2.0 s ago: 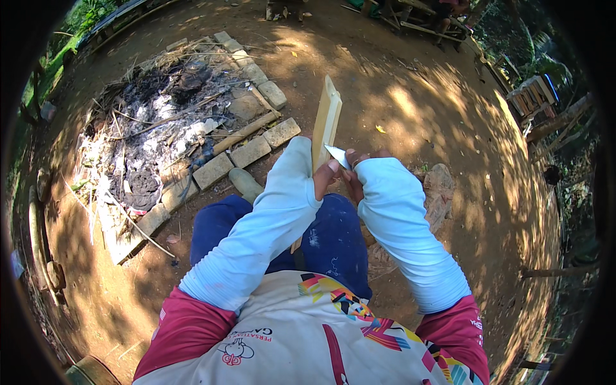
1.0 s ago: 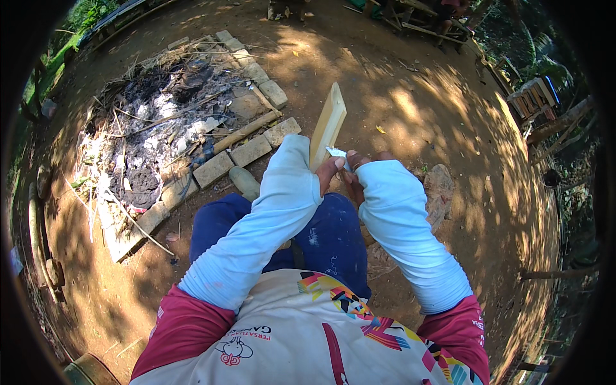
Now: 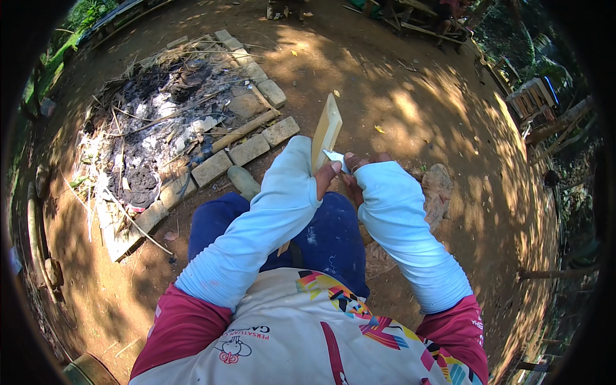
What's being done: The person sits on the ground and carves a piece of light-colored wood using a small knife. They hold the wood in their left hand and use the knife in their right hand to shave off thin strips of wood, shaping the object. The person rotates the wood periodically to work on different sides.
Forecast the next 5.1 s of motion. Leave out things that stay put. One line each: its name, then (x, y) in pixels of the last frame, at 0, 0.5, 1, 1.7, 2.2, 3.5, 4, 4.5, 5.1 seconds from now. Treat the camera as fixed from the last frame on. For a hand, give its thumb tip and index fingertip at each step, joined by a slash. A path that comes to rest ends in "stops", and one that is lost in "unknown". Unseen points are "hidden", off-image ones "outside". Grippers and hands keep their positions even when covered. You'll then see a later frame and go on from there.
carved bamboo scoop: (323, 144) (326, 145) (320, 153) (321, 153) (319, 157) (317, 166) (305, 160) (302, 160) (323, 167)
small carving knife: (342, 162) (345, 161) (341, 160) (342, 161) (342, 161) (343, 163) (380, 179) (364, 198) (344, 210)
left hand: (334, 164)/(316, 156) (340, 163)/(318, 159) (332, 163)/(316, 156) (337, 163)/(316, 157) (336, 164)/(313, 160) (342, 170)/(317, 171) (331, 165)/(317, 140) (317, 154)/(318, 145) (339, 223)/(323, 183)
right hand: (354, 180)/(349, 162) (351, 181)/(348, 166) (352, 175)/(354, 164) (356, 182)/(350, 163) (357, 180)/(351, 163) (353, 176)/(352, 164) (358, 183)/(360, 182) (353, 210)/(358, 182) (353, 223)/(350, 204)

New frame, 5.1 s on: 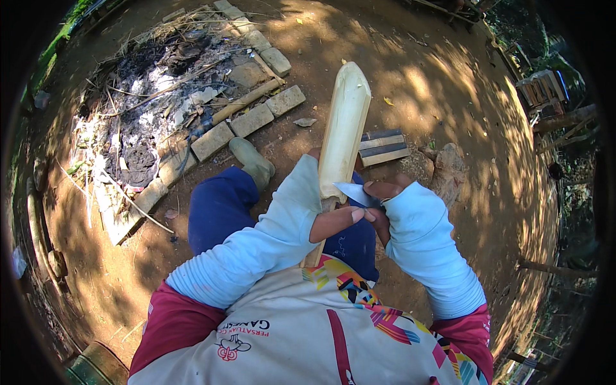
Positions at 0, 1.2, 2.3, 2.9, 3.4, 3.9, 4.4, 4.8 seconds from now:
small carving knife: (364, 196) (361, 196) (362, 185) (357, 196) (359, 193) (359, 184) (374, 167) (360, 190)
left hand: (359, 212)/(340, 164) (357, 207)/(338, 156) (354, 199)/(332, 167) (355, 210)/(331, 166) (353, 204)/(332, 173) (348, 195)/(327, 174) (353, 204)/(316, 190) (350, 205)/(317, 187)
right hand: (373, 212)/(371, 191) (384, 216)/(371, 193) (374, 202)/(369, 190) (375, 215)/(365, 194) (379, 212)/(367, 191) (371, 199)/(367, 189) (387, 184)/(384, 172) (375, 209)/(369, 190)

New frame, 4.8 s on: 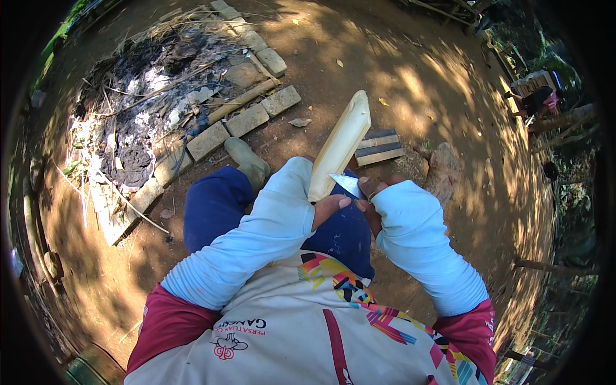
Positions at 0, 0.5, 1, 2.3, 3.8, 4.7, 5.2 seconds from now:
carved bamboo scoop: (338, 152) (337, 150) (341, 160) (342, 155) (356, 170) (302, 126) (251, 128)
small carving knife: (355, 187) (354, 186) (368, 170) (364, 181) (392, 161) (333, 181) (382, 146)
left hand: (345, 202)/(313, 184) (340, 198)/(311, 182) (347, 207)/(314, 188) (347, 206)/(312, 189) (337, 207)/(346, 175) (303, 166)/(295, 134) (261, 157)/(246, 133)
right hand: (370, 206)/(365, 187) (365, 206)/(363, 184) (387, 192)/(378, 173) (380, 201)/(375, 181) (362, 168)/(373, 170) (326, 193)/(328, 186) (369, 148)/(373, 142)

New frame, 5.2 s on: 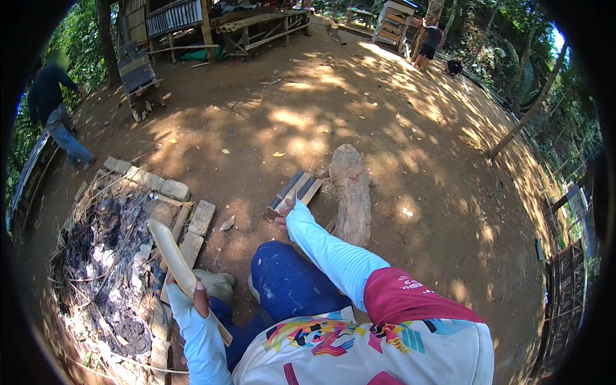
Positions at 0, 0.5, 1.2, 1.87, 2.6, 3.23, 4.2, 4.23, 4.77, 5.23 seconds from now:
carved bamboo scoop: (178, 267) (189, 265) (168, 281) (237, 256) (283, 238) (285, 245) (286, 244) (286, 244) (286, 248) (291, 252)
small carving knife: (295, 199) (301, 188) (292, 282) (348, 233) (334, 244) (328, 275) (328, 268) (328, 268) (326, 266) (323, 275)
left hand: (196, 282)/(179, 271) (208, 283)/(190, 271) (186, 294)/(171, 285) (247, 272)/(236, 261) (298, 267)/(288, 247) (303, 293)/(281, 260) (307, 296)/(282, 260) (306, 296)/(282, 259) (306, 298)/(282, 263) (310, 300)/(285, 270)
right hand: (284, 210)/(286, 201) (286, 215)/(288, 200) (292, 277)/(270, 267) (344, 240)/(342, 220) (341, 252)/(336, 240) (334, 286)/(328, 267) (333, 279)/(327, 260) (333, 279)/(327, 260) (333, 279)/(326, 261) (329, 283)/(323, 266)

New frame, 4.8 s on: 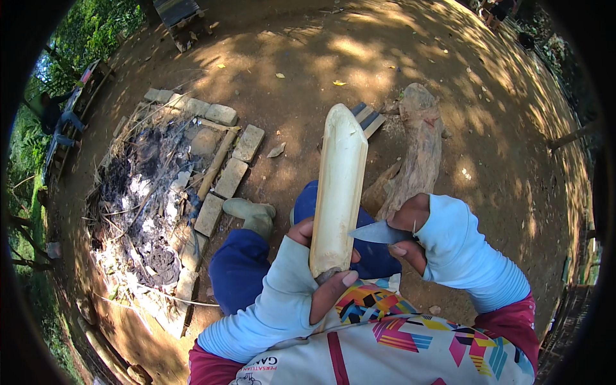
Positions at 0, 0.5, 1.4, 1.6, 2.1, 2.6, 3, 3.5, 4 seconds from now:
carved bamboo scoop: (337, 200) (343, 206) (341, 205) (337, 207) (335, 209) (332, 209) stops
small carving knife: (387, 233) (380, 244) (373, 247) (371, 249) (372, 242) (372, 250) (366, 246) (361, 241) (374, 198)
left hand: (353, 275)/(328, 221) (358, 277)/(332, 229) (353, 280)/(331, 230) (352, 280)/(329, 230) (350, 281)/(326, 233) (347, 281)/(323, 232) (343, 278)/(320, 231) (343, 277)/(319, 232) (346, 283)/(322, 238)
right hand: (392, 251)/(389, 226) (387, 256)/(383, 231) (386, 263)/(377, 242) (384, 255)/(379, 232) (385, 251)/(378, 230) (385, 253)/(376, 234) (380, 250)/(375, 236) (370, 237)/(380, 224) (376, 222)/(380, 200)

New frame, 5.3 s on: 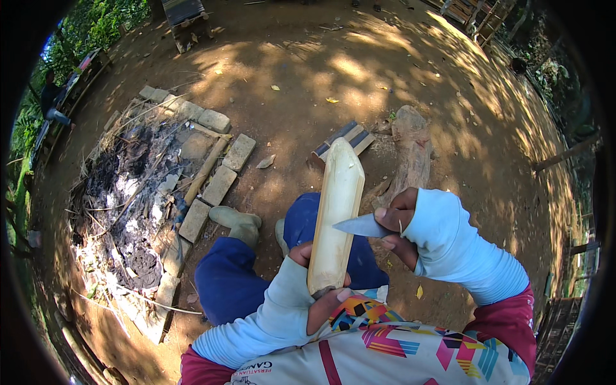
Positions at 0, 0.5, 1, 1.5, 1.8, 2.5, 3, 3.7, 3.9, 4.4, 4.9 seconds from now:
carved bamboo scoop: (335, 223) (324, 217) (306, 218) (321, 225) (314, 221) (318, 222) (299, 212) (307, 219) (309, 220) (306, 226) (303, 220)
small carving knife: (372, 226) (396, 200) (347, 266) (359, 223) (354, 251) (367, 178) (351, 246) (389, 117) (386, 126) (389, 121) (386, 93)
left hand: (345, 289)/(327, 247) (340, 289)/(321, 247) (328, 289)/(310, 245) (335, 296)/(319, 256) (332, 291)/(317, 247) (335, 298)/(319, 253) (324, 285)/(290, 234) (326, 292)/(296, 247) (327, 296)/(298, 251) (329, 308)/(306, 256) (319, 301)/(301, 239)
right hand: (385, 229)/(380, 205) (401, 215)/(397, 195) (354, 278)/(343, 256) (363, 237)/(360, 213) (359, 263)/(352, 241) (373, 200)/(375, 174) (365, 257)/(359, 239) (397, 135)/(403, 117) (393, 138)/(393, 125) (347, 178)/(350, 129) (358, 118)/(349, 98)

